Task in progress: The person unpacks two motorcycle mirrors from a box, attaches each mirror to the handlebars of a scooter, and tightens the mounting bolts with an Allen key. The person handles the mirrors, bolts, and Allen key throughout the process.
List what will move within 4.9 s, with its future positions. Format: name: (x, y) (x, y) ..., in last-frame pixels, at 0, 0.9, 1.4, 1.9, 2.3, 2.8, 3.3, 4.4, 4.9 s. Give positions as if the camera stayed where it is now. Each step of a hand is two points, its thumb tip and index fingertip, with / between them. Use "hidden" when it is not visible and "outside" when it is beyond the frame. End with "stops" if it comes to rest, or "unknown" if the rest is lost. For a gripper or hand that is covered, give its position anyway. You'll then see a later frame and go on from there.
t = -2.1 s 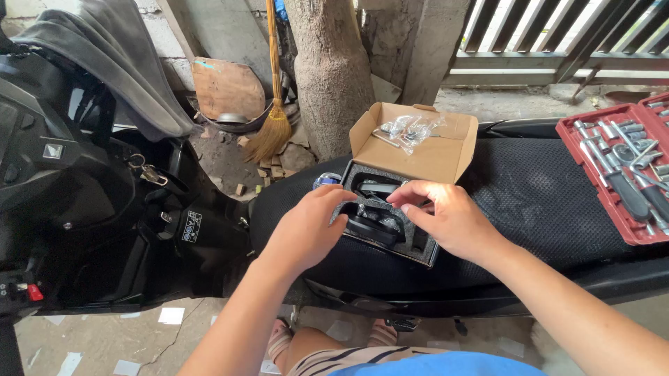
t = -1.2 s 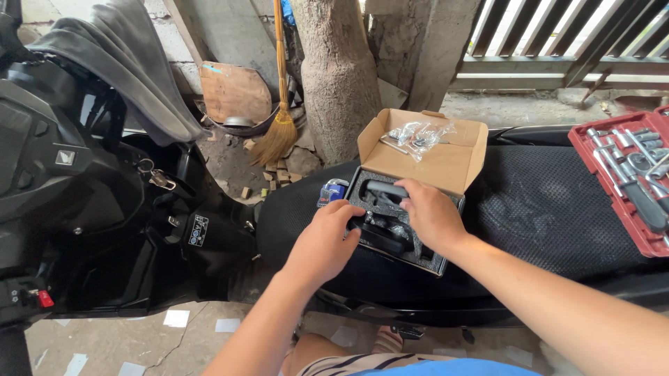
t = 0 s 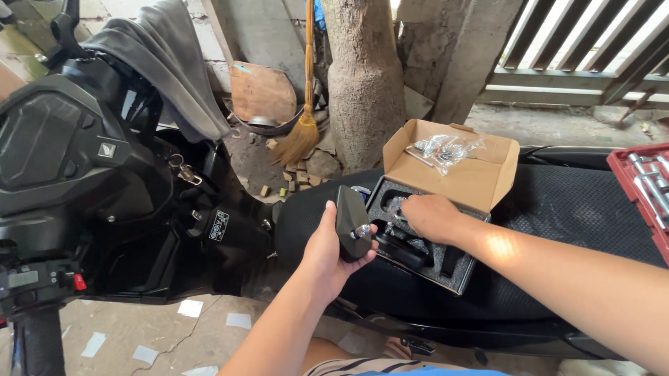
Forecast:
black mirror with chrome ball joint: (352, 222) (350, 190) (244, 176) (375, 188) (395, 177) (406, 182) (401, 183) (341, 209) (345, 206)
large silver Allen key: hidden (413, 165) (318, 154) (498, 180) (483, 147) (486, 188) (503, 151) hidden hidden
clear plastic bag of mounting hardware: (443, 150) (443, 150) (443, 150) (443, 150) (449, 160) (452, 183) (458, 170) (430, 145) (430, 145)
crumpled clear plastic wrap: (396, 205) (429, 225) (429, 225) (429, 225) (429, 225) (429, 225) (429, 225) (402, 215) (429, 206)
left hand: (328, 203)/(365, 216) (350, 162)/(382, 180) (277, 172)/(287, 177) (372, 177)/(389, 197) (383, 170)/(398, 188) (394, 177)/(414, 197) (391, 177)/(409, 197) (336, 199)/(359, 217) (342, 197)/(363, 216)
right hand: (415, 220)/(416, 219) (394, 153)/(389, 167) (303, 147)/(298, 164) (479, 191)/(473, 182) (470, 161)/(473, 155) (474, 196)/(474, 193) (483, 170)/(495, 156) (401, 221)/(395, 202) (431, 210)/(429, 203)

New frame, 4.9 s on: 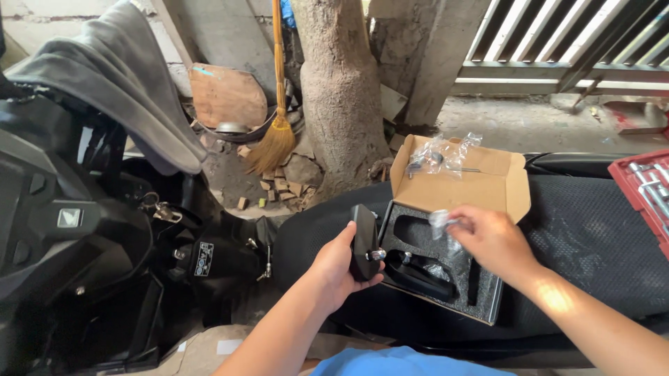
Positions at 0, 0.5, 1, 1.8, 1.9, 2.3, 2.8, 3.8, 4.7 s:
black mirror with chrome ball joint: (364, 242) (362, 233) (338, 212) (146, 194) (100, 211) outside outside outside (7, 114)
large silver Allen key: hidden hidden hidden (349, 210) (308, 209) (112, 267) outside outside (134, 121)
crumpled clear plastic wrap: (444, 225) (405, 229) hidden hidden hidden hidden (425, 231) stops
left hand: (351, 224)/(376, 242) (341, 217)/(373, 231) (324, 189)/(355, 210) (115, 165)/(160, 183) (61, 179)/(124, 200) outside unknown
right hand: (449, 230)/(445, 221) (403, 241)/(408, 236) (405, 240)/(410, 233) (340, 218)/(340, 218) (308, 219)/(302, 224) (111, 267)/(100, 282) outside outside (90, 94)/(121, 131)

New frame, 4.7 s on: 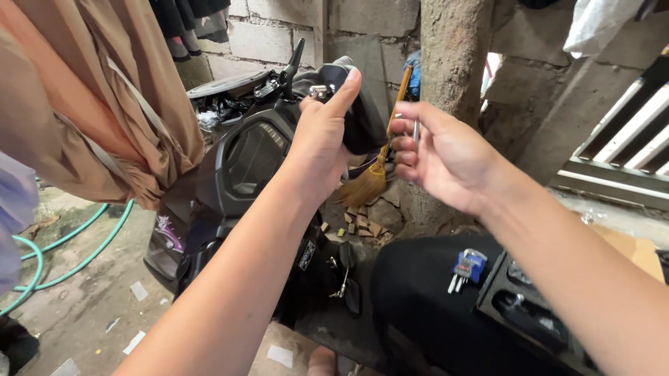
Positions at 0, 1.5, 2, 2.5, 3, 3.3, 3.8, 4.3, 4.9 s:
black mirror with chrome ball joint: (358, 108) (330, 52) (338, 52) (342, 59) (252, 302) outside outside outside outside
large silver Allen key: (416, 127) hidden hidden (361, 53) (275, 252) (185, 370) outside hidden hidden
left hand: (353, 73)/(358, 89) (282, 40)/(292, 48) (321, 30)/(322, 45) (271, 29)/(283, 37) (152, 284)/(175, 292) (140, 328)/(171, 339) (158, 345)/(178, 364) (167, 362)/(191, 370) (184, 338)/(199, 347)
right hand: (402, 108)/(404, 131) (332, 22)/(330, 47) (335, 25)/(330, 44) (349, 24)/(335, 53) (255, 261)/(241, 278) outside (192, 356)/outside (200, 350)/(192, 372) (216, 345)/(196, 353)

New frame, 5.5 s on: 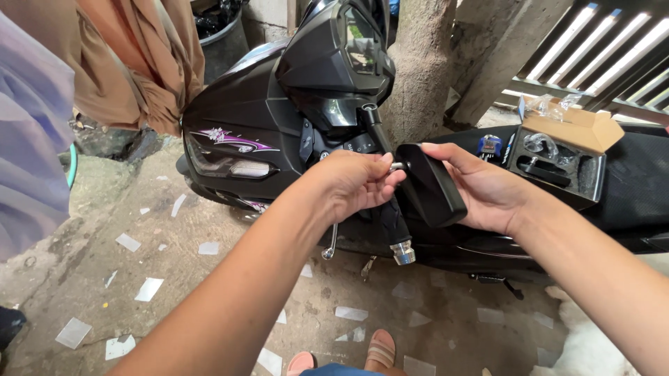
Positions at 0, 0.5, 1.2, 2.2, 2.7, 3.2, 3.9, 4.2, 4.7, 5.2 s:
black mirror with chrome ball joint: (429, 185) (427, 182) (425, 173) (442, 177) (497, 128) (559, 110) outside outside (576, 198) (530, 218)
large silver Allen key: hidden hidden (447, 162) (485, 180) (591, 252) (586, 276) outside outside outside (621, 253)
left hand: (390, 155)/(392, 162) (392, 152)/(396, 164) (386, 152)/(398, 177) (408, 158)/(414, 181) (466, 172)/(491, 184) (524, 154)/(553, 174) outside outside (640, 198)/(531, 160) (520, 181)/(523, 202)
right hand: (431, 145)/(404, 163) (429, 145)/(399, 165) (422, 139)/(416, 168) (469, 182)/(462, 197) (571, 253)/(555, 265) (573, 291)/(579, 306) outside/(654, 186) outside (622, 249)/(594, 242) (614, 274)/(599, 273)

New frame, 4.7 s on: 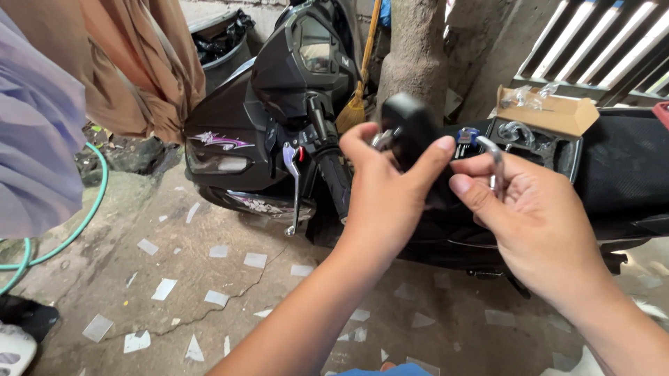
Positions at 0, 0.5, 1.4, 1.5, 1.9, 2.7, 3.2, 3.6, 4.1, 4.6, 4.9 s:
black mirror with chrome ball joint: (418, 144) (421, 176) (465, 134) (464, 132) (463, 129) (454, 148) (431, 211) (493, 207) (534, 145) (521, 130) (520, 131)
large silver Allen key: (497, 167) (513, 205) (475, 180) (474, 178) (468, 175) (507, 159) (506, 234) (533, 215) (553, 115) (541, 131) hidden
small silver Allen key: hidden hidden hidden hidden hidden hidden hidden hidden (557, 93) (557, 93) (546, 102)
left hand: (449, 134)/(386, 118) (396, 141)/(422, 165) (417, 135)/(458, 157) (417, 133)/(458, 156) (415, 133)/(461, 152) (410, 116)/(455, 158) (414, 162)/(438, 185) (488, 163)/(511, 192) (530, 115)/(540, 134) (512, 105)/(522, 123) (511, 104)/(524, 124)
right hand: (459, 184)/(447, 184) (505, 224)/(500, 227) (469, 186)/(454, 162) (465, 187)/(450, 165) (463, 184)/(447, 165) (544, 169)/(517, 194) (496, 199)/(485, 228) (529, 192)/(515, 212) (560, 126)/(553, 121) (529, 117)/(523, 117) (540, 112)/(531, 110)

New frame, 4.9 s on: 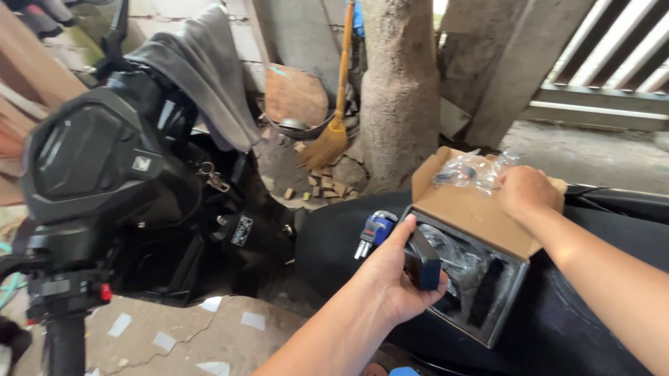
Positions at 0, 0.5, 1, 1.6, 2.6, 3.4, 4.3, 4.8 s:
black mirror with chrome ball joint: (421, 258) (398, 241) (353, 276) outside outside outside outside outside
small silver Allen key: (499, 189) (496, 190) (456, 196) (110, 343) outside outside outside outside
left hand: (411, 214)/(432, 245) (388, 199)/(401, 228) (365, 232)/(368, 242) outside outside outside (7, 344)/outside outside
right hand: (507, 190)/(496, 184) (511, 191)/(512, 192) (468, 212)/(455, 204) (131, 336)/(129, 341) outside outside outside outside

